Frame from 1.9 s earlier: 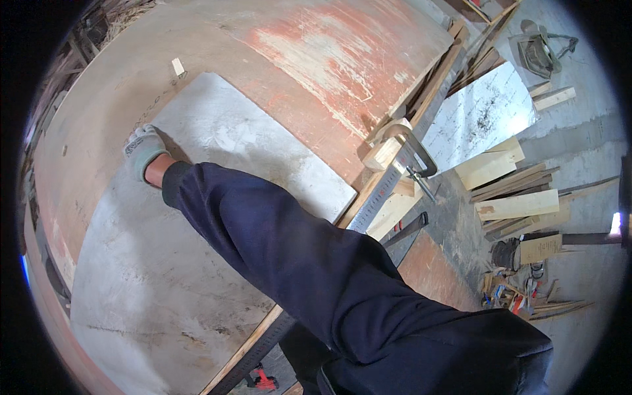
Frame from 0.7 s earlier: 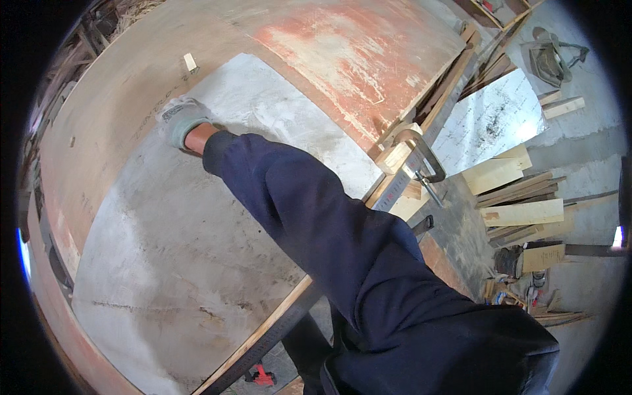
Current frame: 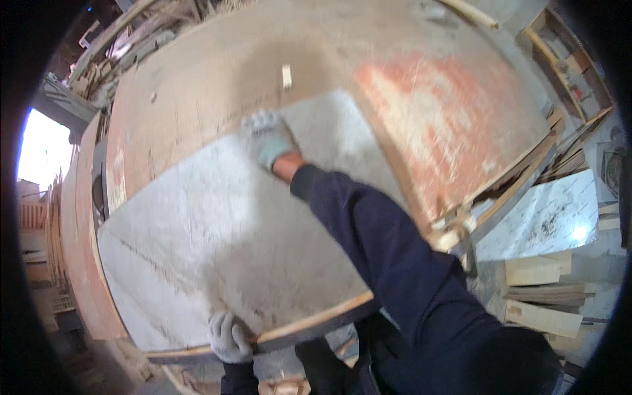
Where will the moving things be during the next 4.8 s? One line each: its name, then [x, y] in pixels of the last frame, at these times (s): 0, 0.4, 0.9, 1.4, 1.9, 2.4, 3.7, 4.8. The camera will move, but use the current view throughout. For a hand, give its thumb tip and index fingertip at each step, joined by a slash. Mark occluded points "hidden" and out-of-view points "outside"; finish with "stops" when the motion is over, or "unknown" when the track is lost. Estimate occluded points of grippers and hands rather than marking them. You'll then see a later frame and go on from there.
large white laminated panel: [237, 227] [241, 218] [209, 251] [210, 257] [210, 256] [198, 257] [166, 240] outside
left hand: [236, 325]/[232, 315] [242, 322]/[238, 315] [250, 326]/[245, 320] [249, 323]/[247, 322] [254, 331]/[247, 324] [258, 340]/[243, 328] [222, 302]/[223, 307] outside/[146, 383]
right hand: [248, 134]/[249, 123] [250, 137]/[248, 123] [266, 138]/[264, 120] [274, 139]/[270, 119] [253, 139]/[256, 121] [234, 143]/[238, 125] [180, 86]/[208, 79] unknown

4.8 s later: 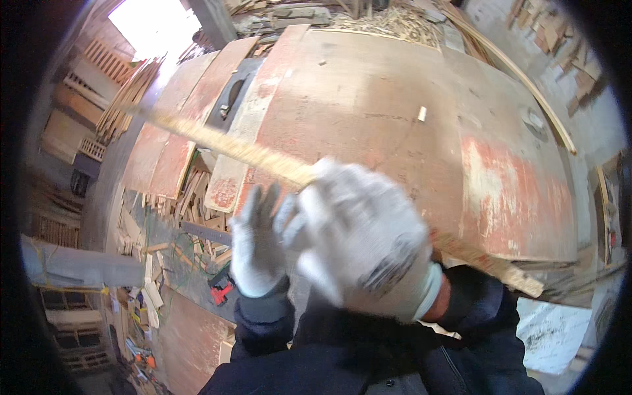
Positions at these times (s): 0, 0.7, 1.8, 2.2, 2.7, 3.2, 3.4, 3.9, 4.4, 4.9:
large white laminated panel: [286, 168] [315, 281] [315, 206] [307, 186] [302, 178] [297, 180] [295, 180] [317, 193] [325, 187] [330, 191]
left hand: [233, 217]/[260, 188] [234, 305]/[241, 292] [313, 270]/[317, 259] [298, 241]/[305, 239] [213, 232]/[212, 228] [176, 210]/[172, 213] [173, 209]/[173, 214] [175, 202]/[180, 205] [212, 170]/[214, 174] [216, 164]/[218, 168]
right hand: [310, 252]/[315, 192] [447, 334]/[449, 322] [455, 225]/[448, 231] [438, 221]/[432, 227] [436, 180]/[435, 178] [367, 124]/[377, 120] [364, 120]/[373, 119] [370, 127]/[375, 125] [363, 123]/[368, 120] [369, 122]/[372, 122]

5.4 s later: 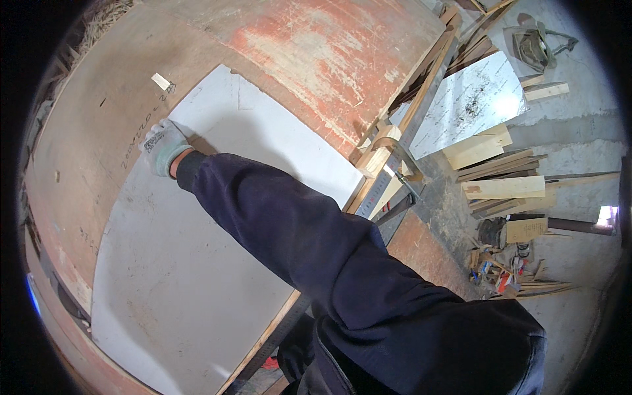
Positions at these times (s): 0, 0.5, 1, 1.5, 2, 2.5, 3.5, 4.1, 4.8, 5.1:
large white laminated panel: [207, 237] [129, 229] [107, 223] [116, 220] [115, 232] [113, 228] [104, 215] [99, 222] [93, 198] [93, 197]
sliding plywood saw table with ruler fence: [99, 158] [99, 158] [99, 158] [99, 158] [99, 158] [99, 158] [60, 138] [58, 142] [60, 134] [78, 100]
left hand: [146, 352]/[148, 350] [158, 355]/[150, 353] [144, 299]/[139, 298] [135, 344]/[133, 345] [127, 371]/[130, 376] [125, 366]/[125, 369] [143, 283]/[140, 277] [142, 280]/[133, 276] [119, 235]/[122, 235] [113, 228]/[116, 228]
right hand: [151, 155]/[150, 149] [171, 107]/[161, 93] [230, 101]/[215, 86] [253, 110]/[237, 97] [255, 103]/[244, 97] [252, 103]/[241, 100] [263, 105]/[253, 95] [262, 101]/[252, 94] [220, 87]/[220, 81] [212, 83]/[212, 77]

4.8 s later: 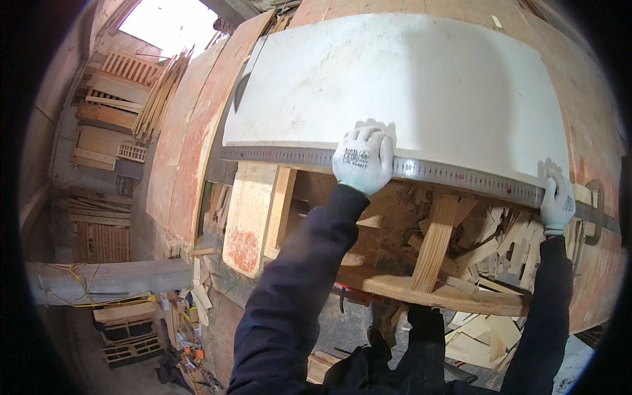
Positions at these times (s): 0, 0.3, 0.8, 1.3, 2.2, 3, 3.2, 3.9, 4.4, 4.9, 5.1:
large white laminated panel: [395, 84] [396, 83] [406, 81] [410, 74] [427, 57] [380, 63] [377, 65] [367, 51] [353, 1] [278, 10] [204, 93]
sliding plywood saw table with ruler fence: [405, 6] [447, 9] outside outside outside outside [410, 29] stops
narrow white offcut strip: hidden [247, 72] [235, 75] [223, 77] stops
left hand: [386, 139]/[383, 141] [386, 127]/[382, 129] [385, 125]/[382, 124] [385, 126]/[383, 127] [375, 107]/[374, 111] [380, 122]/[376, 126] [383, 126]/[379, 127] [379, 107]/[373, 88] [380, 99]/[371, 95] [335, 11]/[376, 25] [290, 90]/[380, 87]
right hand: [552, 179]/[553, 173] [552, 167]/[552, 161] [547, 166]/[548, 161] [546, 169]/[547, 165] [524, 109]/[527, 108] [464, 16]/[472, 17] [461, 17]/[470, 21] outside unknown

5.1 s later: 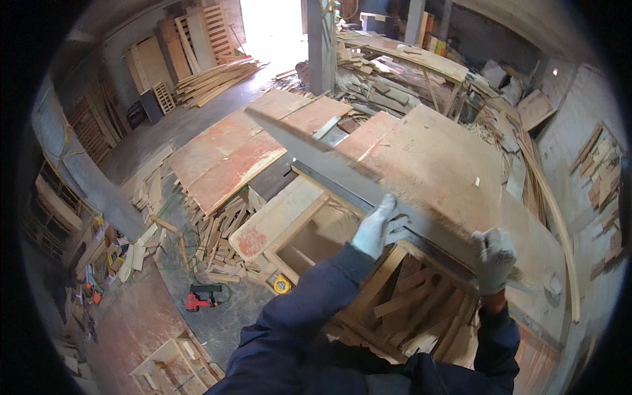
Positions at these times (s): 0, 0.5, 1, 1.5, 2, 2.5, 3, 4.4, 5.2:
large white laminated panel: [370, 183] [355, 246] [341, 270] [307, 285] [303, 283] [281, 274] [235, 216] [210, 186] [199, 178]
sliding plywood saw table with ruler fence: [425, 163] [425, 163] [425, 163] [425, 163] [425, 163] [425, 163] [425, 163] [395, 209] [391, 202]
left hand: [386, 197]/[397, 205] [341, 302]/[347, 295] [321, 336]/[325, 329] [267, 334]/[269, 329] [253, 312]/[258, 310] [224, 286]/[233, 282] [205, 297]/[214, 296] [169, 238]/[176, 238] [201, 244]/[207, 241]
right hand: [479, 234]/[486, 244] [449, 331]/[458, 329] [454, 345]/[450, 345] [399, 392]/[397, 387] [403, 393]/[397, 385] [385, 375]/[379, 370] [253, 299]/[252, 301] [400, 297]/[401, 298] [396, 283]/[399, 286]

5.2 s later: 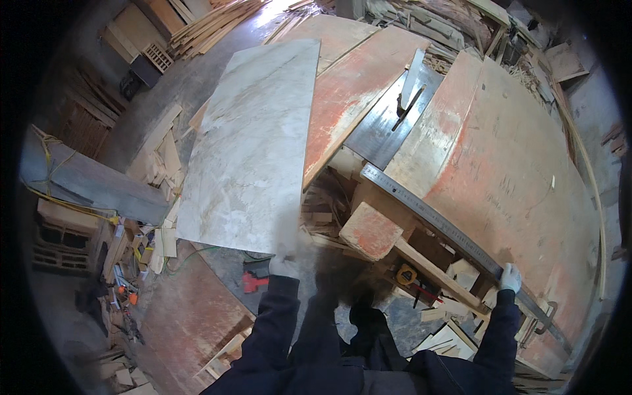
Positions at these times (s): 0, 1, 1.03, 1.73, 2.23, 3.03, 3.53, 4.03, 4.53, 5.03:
large white laminated panel: [252, 148] [232, 157] [232, 156] [247, 145] [251, 140] [273, 112] [288, 125] stops
sliding plywood saw table with ruler fence: [494, 168] [495, 152] stops
narrow white offcut strip: [411, 78] [411, 78] [411, 78] [411, 78] [411, 78] [411, 78] [411, 78] [410, 74] [395, 34] [395, 34]
left hand: [280, 246]/[283, 237] [163, 281]/[170, 273] [163, 280]/[170, 272] [172, 239]/[177, 235] [176, 207]/[183, 202] [178, 135]/[185, 133] [194, 117]/[201, 116] stops
right hand: [506, 264]/[506, 265] [291, 161]/[299, 154] [291, 161]/[300, 154] [313, 150]/[320, 144] [297, 164]/[301, 159] [317, 150]/[334, 148] [365, 113]/[384, 118] [375, 107]/[396, 115] [331, 101]/[345, 90] [298, 139]/[313, 132]

